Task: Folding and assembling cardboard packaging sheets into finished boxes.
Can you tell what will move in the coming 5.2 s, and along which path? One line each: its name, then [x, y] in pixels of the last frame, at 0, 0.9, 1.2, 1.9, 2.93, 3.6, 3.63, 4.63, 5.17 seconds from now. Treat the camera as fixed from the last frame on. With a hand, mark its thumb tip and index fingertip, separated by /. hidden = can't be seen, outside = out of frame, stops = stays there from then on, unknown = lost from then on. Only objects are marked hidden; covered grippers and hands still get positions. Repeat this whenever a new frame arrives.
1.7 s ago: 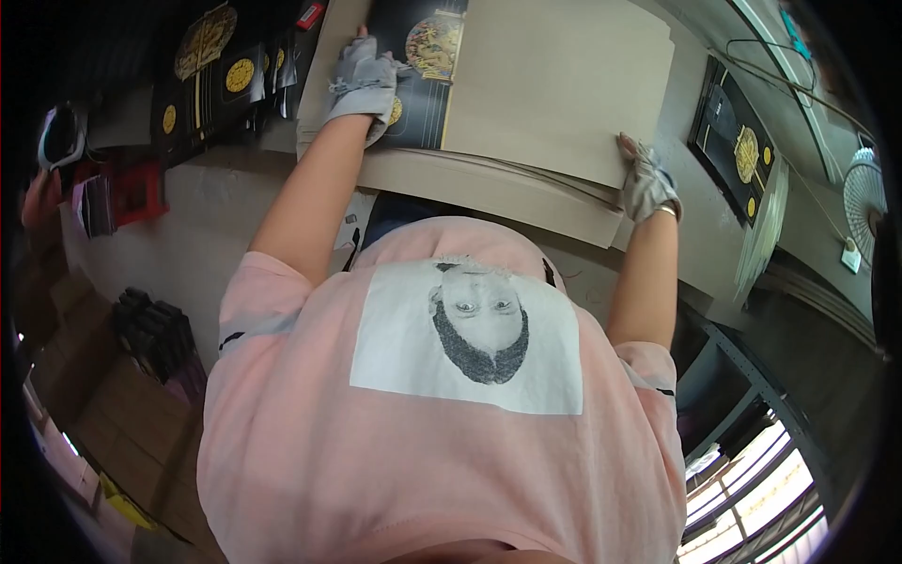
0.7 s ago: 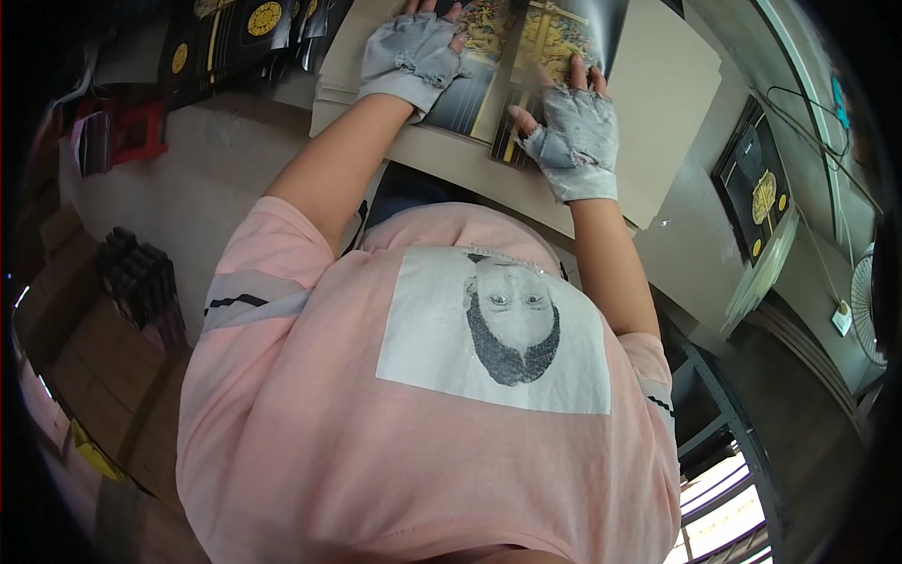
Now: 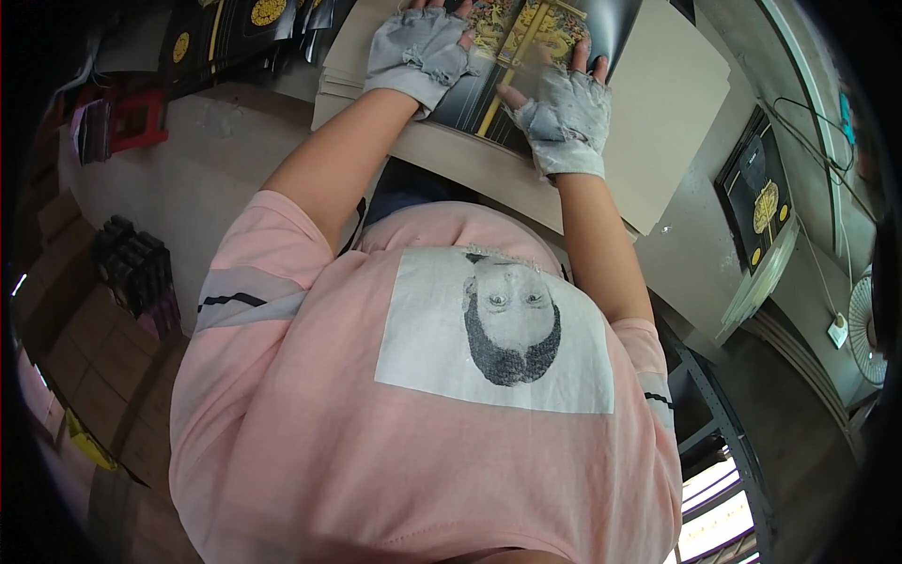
black and gold printed cardboard sheet: [510, 59] [506, 58] [517, 63] [511, 56] [515, 49] [520, 38] stops
left hand: [468, 30]/[463, 0] outside [475, 9]/outside [498, 23]/outside [503, 87]/[521, 51] [485, 108]/[496, 65] [484, 110]/[494, 66] [478, 119]/[488, 74] [474, 112]/[485, 67]
right hand: [502, 89]/[543, 44] [500, 104]/[528, 55] [507, 109]/[535, 60] unknown

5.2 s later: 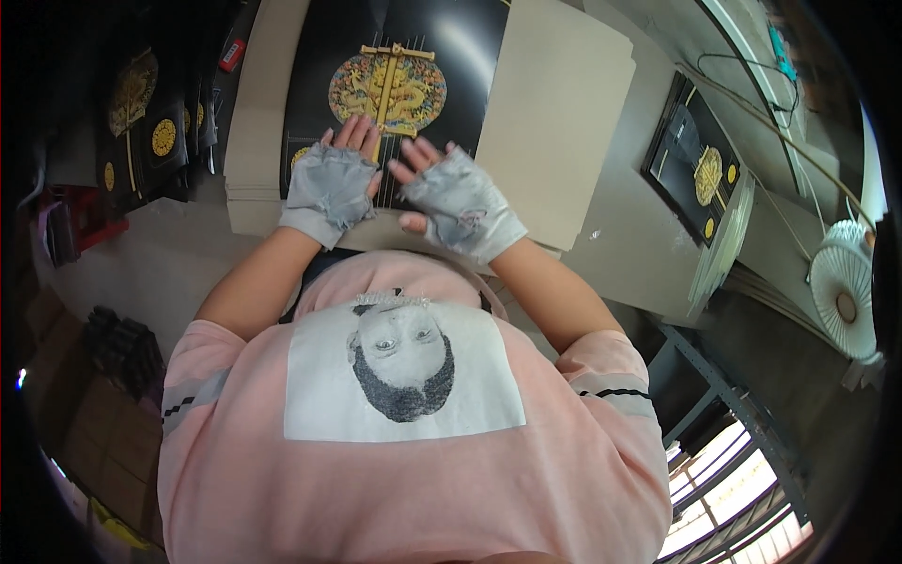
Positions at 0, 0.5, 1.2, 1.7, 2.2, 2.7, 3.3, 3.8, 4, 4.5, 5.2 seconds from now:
black and gold printed cardboard sheet: [388, 92] [399, 92] [397, 78] [383, 50] [92, 86] [137, 90] stops
black and gold printed cardboard sheet: [552, 124] [552, 124] [552, 124] [552, 124] [552, 124] [552, 124] [409, 73] [468, 95] [468, 98] [464, 118] [458, 118]
left hand: [370, 177]/[370, 129] [382, 191]/[379, 143] [393, 213]/[401, 145] [376, 145]/[370, 136] [81, 146]/[68, 129] [185, 136]/[183, 104] [235, 83]/[204, 67] [411, 102]/[399, 28] [410, 95]/[398, 32] [409, 110]/[407, 42] unknown
right hand: [401, 221]/[396, 162] outside [444, 253]/[444, 205] [528, 135]/[554, 122] [515, 134]/[543, 118] unknown

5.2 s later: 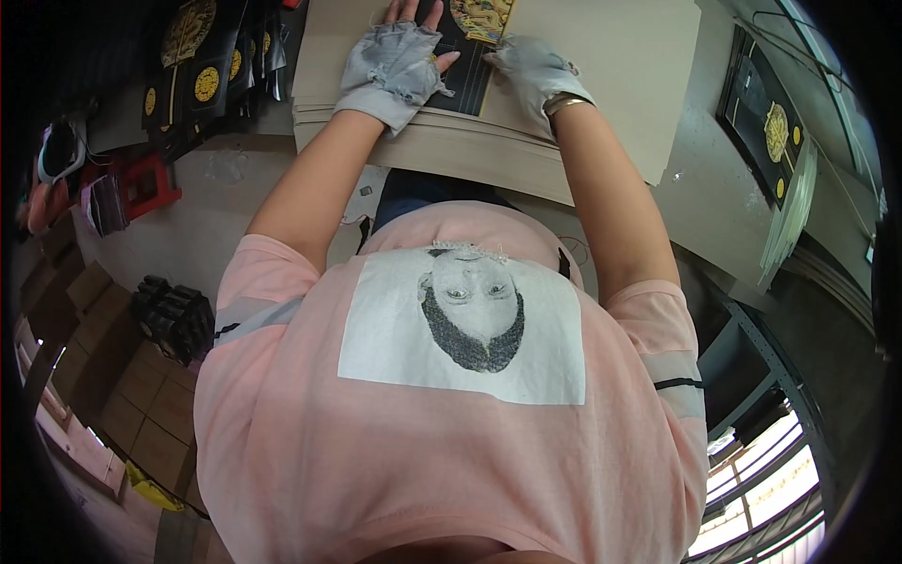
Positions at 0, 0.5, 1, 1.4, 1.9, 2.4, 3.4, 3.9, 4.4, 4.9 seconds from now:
black and gold printed cardboard sheet: [536, 49] [541, 48] [543, 39] outside outside outside [557, 28] [534, 45] [518, 48] [516, 55]
right hand: [483, 54]/[498, 74] [482, 57]/[498, 58] [465, 89]/[472, 43] [458, 94]/[466, 47] [458, 109]/[467, 63] [461, 101]/[471, 56] [618, 100]/[641, 99] [644, 119]/[654, 129] [641, 110]/[656, 123] [648, 111]/[666, 123]

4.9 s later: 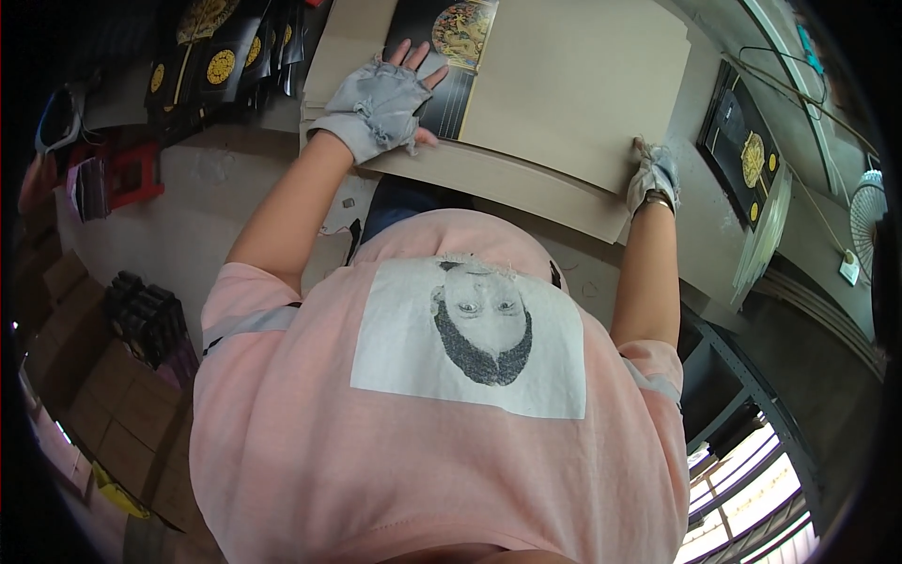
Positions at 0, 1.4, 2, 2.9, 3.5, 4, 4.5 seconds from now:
black and gold printed cardboard sheet: [528, 78] [538, 60] [540, 64] [531, 55] [523, 45] [531, 57] [539, 61]
left hand: [432, 132]/[443, 63] [445, 130]/[458, 74] [444, 133]/[447, 78] [452, 5]/outside outside [411, 111]/[386, 66] [426, 30]/outside
right hand: [633, 138]/[648, 149] [483, 78]/[494, 87] [455, 84]/[469, 46] [428, 112]/[451, 64] [422, 119]/[446, 71] [443, 103]/[456, 59] [521, 128]/[541, 104]

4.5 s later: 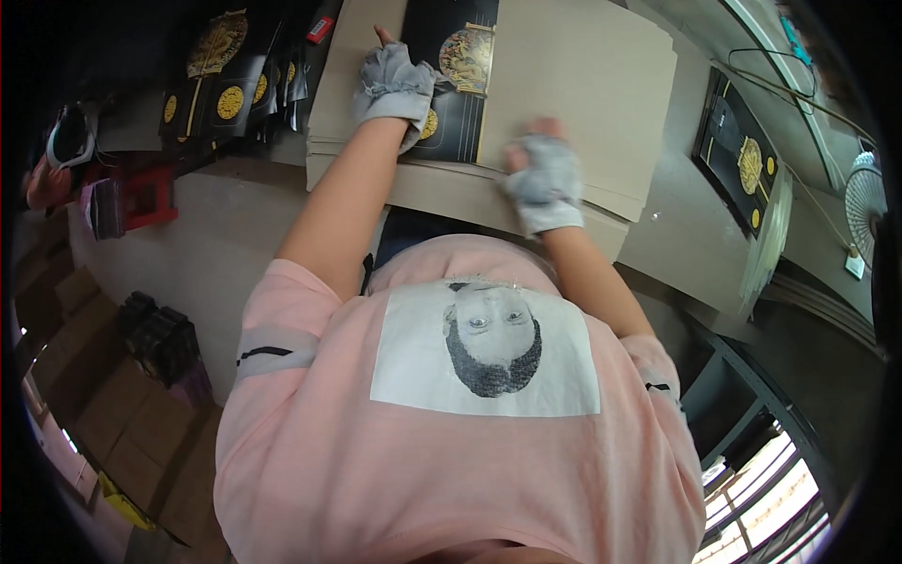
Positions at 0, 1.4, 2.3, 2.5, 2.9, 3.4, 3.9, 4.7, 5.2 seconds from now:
black and gold printed cardboard sheet: [533, 87] [536, 106] [488, 95] stops
left hand: [424, 62]/[373, 28] [428, 90]/[445, 60] [443, 90]/[444, 64] [446, 87]/[442, 63] unknown
right hand: [518, 155]/[538, 130] [613, 149]/[636, 128] [494, 144]/[506, 100] [491, 145]/[502, 103] unknown

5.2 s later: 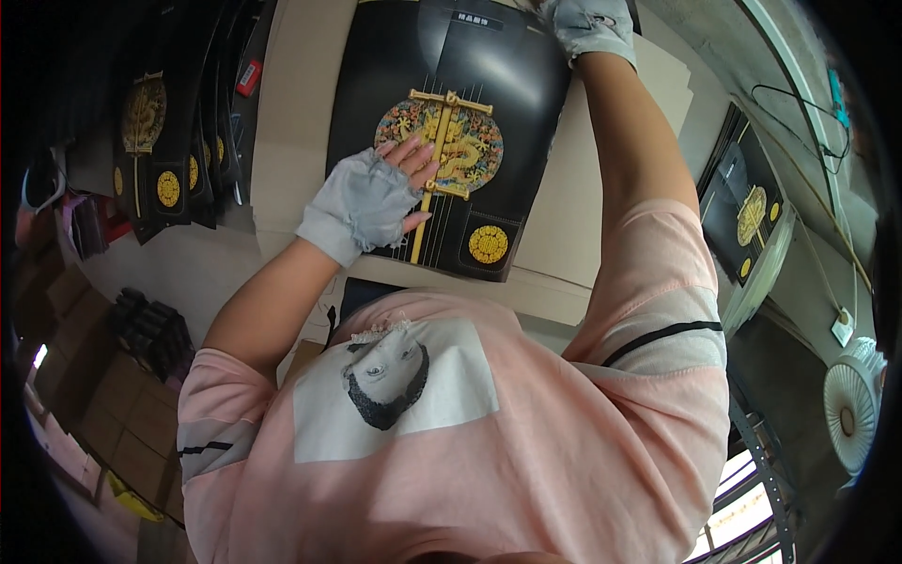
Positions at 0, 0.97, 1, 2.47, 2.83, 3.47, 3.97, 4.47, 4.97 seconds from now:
black and gold printed cardboard sheet: [441, 141] [442, 132] [443, 129] [444, 132] [446, 133] [232, 42] [166, 94] [160, 97] [160, 97]
plain beige cardboard sheet: [567, 204] [567, 204] [567, 204] [567, 204] [567, 204] [567, 204] [567, 204] [479, 125] [476, 164]
stack of beige cardboard sheets: [451, 285] [451, 285] [451, 285] [451, 285] [451, 285] [451, 285] [451, 285] [476, 127] [476, 150]
left hand: [419, 212]/[430, 158] [415, 196]/[426, 145] [416, 196]/[428, 146] [419, 186]/[431, 134] [432, 221]/[448, 160] [194, 159]/[194, 87] [179, 183]/[185, 147] [324, 73]/[263, 62] [341, 127]/[279, 100]
right hand: outside [466, 241]/[484, 186] [470, 222]/[490, 168] [501, 244]/[506, 259] [501, 243]/[501, 244] [539, 169]/[529, 142] [628, 192]/[657, 202] [632, 171]/[637, 185] [624, 210]/[637, 223]

